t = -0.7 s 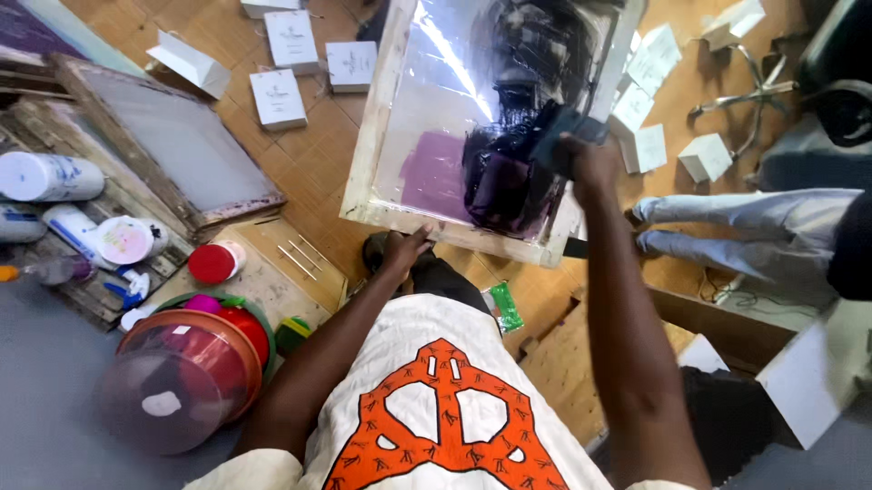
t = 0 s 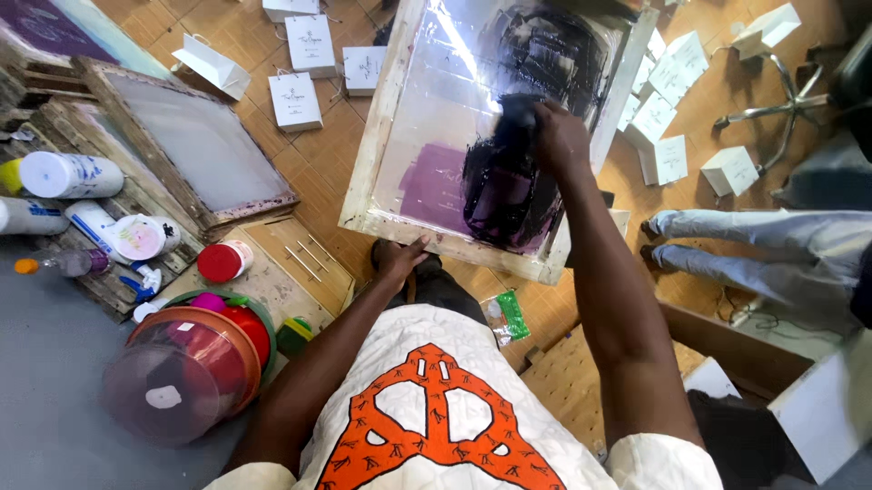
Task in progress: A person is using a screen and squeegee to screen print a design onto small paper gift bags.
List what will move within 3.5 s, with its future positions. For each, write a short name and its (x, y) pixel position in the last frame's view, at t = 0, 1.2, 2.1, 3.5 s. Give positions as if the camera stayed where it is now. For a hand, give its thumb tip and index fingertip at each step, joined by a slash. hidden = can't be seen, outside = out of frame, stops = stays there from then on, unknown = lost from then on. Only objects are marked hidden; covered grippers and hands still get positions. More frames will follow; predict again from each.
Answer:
small ink-covered squeegee: (520, 120) (485, 200) (509, 161) (560, 31)
right hand: (534, 139)/(521, 110) (475, 221)/(475, 215) (514, 194)/(507, 168) (578, 33)/(564, 28)

